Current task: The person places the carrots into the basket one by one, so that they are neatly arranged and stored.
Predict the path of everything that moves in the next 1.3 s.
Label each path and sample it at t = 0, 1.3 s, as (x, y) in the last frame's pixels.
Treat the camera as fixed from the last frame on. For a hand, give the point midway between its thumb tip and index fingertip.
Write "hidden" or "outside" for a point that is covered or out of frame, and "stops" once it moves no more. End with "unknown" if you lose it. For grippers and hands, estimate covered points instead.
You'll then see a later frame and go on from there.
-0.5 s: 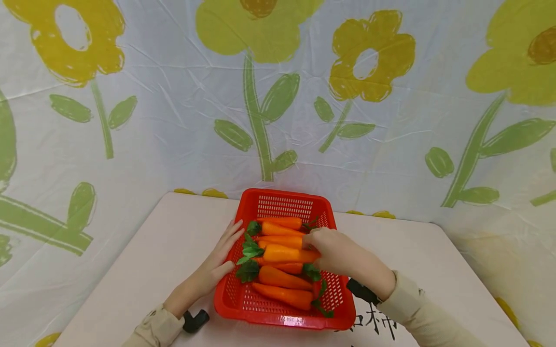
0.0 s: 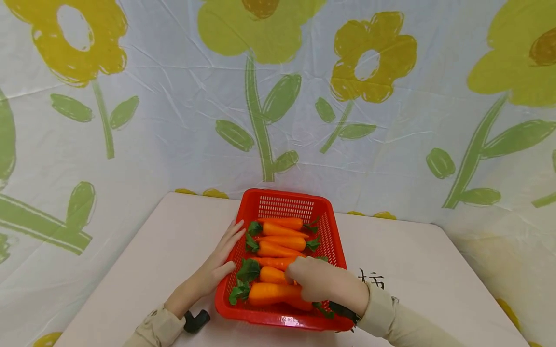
right hand: (300, 293) (288, 313)

